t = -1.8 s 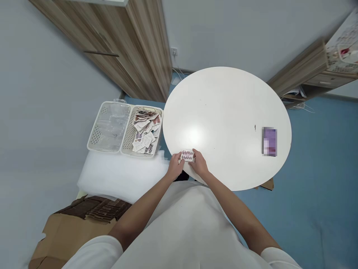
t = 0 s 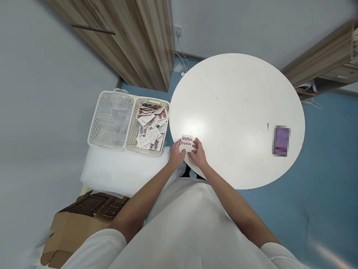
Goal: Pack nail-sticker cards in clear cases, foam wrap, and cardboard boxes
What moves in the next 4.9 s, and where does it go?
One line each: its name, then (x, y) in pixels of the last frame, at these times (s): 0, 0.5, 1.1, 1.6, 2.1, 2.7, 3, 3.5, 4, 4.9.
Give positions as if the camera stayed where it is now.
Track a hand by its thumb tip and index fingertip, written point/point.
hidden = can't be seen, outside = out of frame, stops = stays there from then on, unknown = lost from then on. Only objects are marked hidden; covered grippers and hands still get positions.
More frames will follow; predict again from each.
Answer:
clear hinged plastic case: hidden hidden hidden hidden hidden (118, 105) (119, 107) (114, 112) (149, 168) (236, 179)
left hand: (184, 150)/(181, 139) (187, 156)/(182, 146) (187, 179)/(184, 171) (144, 189)/(143, 180) (123, 155)/(123, 149) (114, 110)/(111, 100) (118, 111)/(115, 100) (115, 121)/(110, 111) (143, 174)/(138, 164) (237, 181)/(233, 168)
right hand: (189, 153)/(196, 138) (195, 164)/(201, 147) (200, 176)/(197, 167) (156, 178)/(156, 169) (131, 139)/(133, 129) (121, 111)/(122, 102) (118, 112)/(121, 102) (121, 121)/(123, 110) (160, 176)/(160, 160) (248, 182)/(245, 167)

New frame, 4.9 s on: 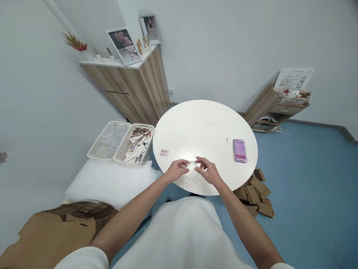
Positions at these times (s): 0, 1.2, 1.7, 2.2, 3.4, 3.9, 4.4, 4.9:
clear hinged plastic case: (191, 170) (207, 160) (208, 162) (210, 161) (210, 158) (209, 155) (205, 162) (204, 162)
left hand: (190, 169)/(190, 162) (202, 160)/(202, 160) (205, 172)/(204, 153) (208, 171)/(206, 154) (208, 167)/(203, 151) (204, 165)/(202, 162) (202, 169)/(199, 166) (199, 172)/(197, 167)
right hand: (197, 168)/(196, 158) (212, 171)/(212, 161) (214, 173)/(215, 163) (216, 171)/(218, 163) (213, 164)/(213, 155) (217, 152)/(212, 152) (211, 168)/(211, 162) (207, 173)/(209, 162)

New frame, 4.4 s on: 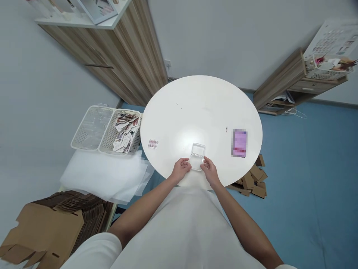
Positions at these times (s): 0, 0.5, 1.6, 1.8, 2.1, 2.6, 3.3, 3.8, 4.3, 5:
pink nail-sticker card: (153, 143) (153, 143) (153, 143) (153, 143) (153, 143) (155, 144) (167, 148) (195, 155) stops
clear hinged plastic case: (197, 158) (196, 155) (196, 148) stops
left hand: (192, 166)/(190, 161) (191, 166)/(189, 160) (176, 168)/(176, 161) (157, 160)/(158, 153) (149, 151)/(148, 140) (152, 150)/(153, 139) (163, 153)/(164, 141) (190, 161)/(192, 149) (190, 161)/(193, 150) (190, 160)/(190, 149)
right hand: (203, 165)/(204, 156) (199, 168)/(203, 155) (202, 161)/(208, 153) (184, 159)/(188, 149) (162, 155)/(165, 143) (159, 150)/(161, 141) (170, 154)/(172, 141) (198, 163)/(199, 150) (198, 162)/(199, 150) (198, 161)/(202, 149)

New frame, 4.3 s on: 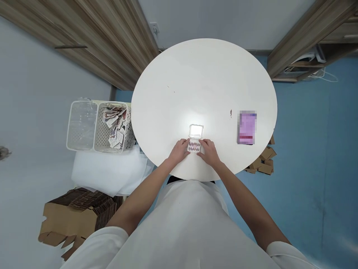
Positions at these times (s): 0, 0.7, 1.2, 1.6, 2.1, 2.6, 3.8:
pink nail-sticker card: (194, 147) (194, 146) (180, 158) (167, 169) (167, 175) (172, 178) (204, 164)
clear hinged plastic case: (195, 140) (195, 140) (181, 151) (169, 162) (170, 168) (173, 175) (204, 163)
left hand: (189, 153)/(191, 140) (190, 151)/(188, 139) (173, 157)/(176, 149) (160, 167)/(165, 157) (159, 171)/(165, 162) (163, 174)/(170, 164) (197, 171)/(196, 175)
right hand: (198, 153)/(199, 140) (197, 153)/(201, 138) (186, 163)/(190, 150) (176, 168)/(179, 157) (177, 171)/(179, 160) (185, 177)/(183, 169) (211, 172)/(213, 161)

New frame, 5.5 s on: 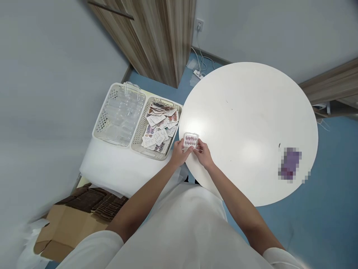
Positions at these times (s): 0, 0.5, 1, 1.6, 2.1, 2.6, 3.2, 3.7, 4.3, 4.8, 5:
white foam wrap sheet: (123, 167) (123, 167) (123, 167) (123, 167) (123, 167) (123, 167) (122, 171) (122, 170) (124, 173) (129, 181) (146, 180)
right hand: (194, 149)/(197, 139) (192, 147)/(195, 137) (199, 165)/(201, 151) (180, 188)/(177, 180) (155, 195)/(154, 182) (147, 169)/(145, 156) (146, 178)/(136, 174) (142, 167)/(139, 164) (142, 165)/(136, 164) (150, 183)/(132, 176) (174, 188)/(156, 178)

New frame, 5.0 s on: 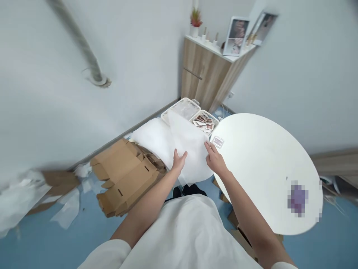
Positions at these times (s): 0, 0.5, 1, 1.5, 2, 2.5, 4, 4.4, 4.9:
pink nail-sticker card: (218, 142) (218, 142) (218, 142) (218, 142) (218, 142) (218, 142) (218, 143) (234, 155) (254, 178)
clear hinged plastic case: (218, 142) (218, 142) (218, 142) (218, 142) (218, 142) (218, 142) (218, 143) (234, 155) (254, 178)
white foam wrap sheet: (189, 148) (226, 173) (250, 185) (246, 174) (243, 175) (238, 173) stops
left hand: (186, 153)/(177, 149) (225, 173)/(226, 160) (249, 181)/(254, 177) (244, 176)/(238, 165) (247, 172)/(243, 160) (240, 181)/(242, 172) (217, 143)/(213, 140) (232, 154)/(229, 151) (252, 182)/(250, 175)
right hand: (210, 156)/(204, 142) (251, 180)/(251, 170) (283, 171)/(281, 164) (272, 176)/(276, 170) (252, 188)/(257, 180) (254, 188)/(258, 181) (221, 149)/(222, 146) (236, 163)/(238, 159) (257, 191)/(257, 184)

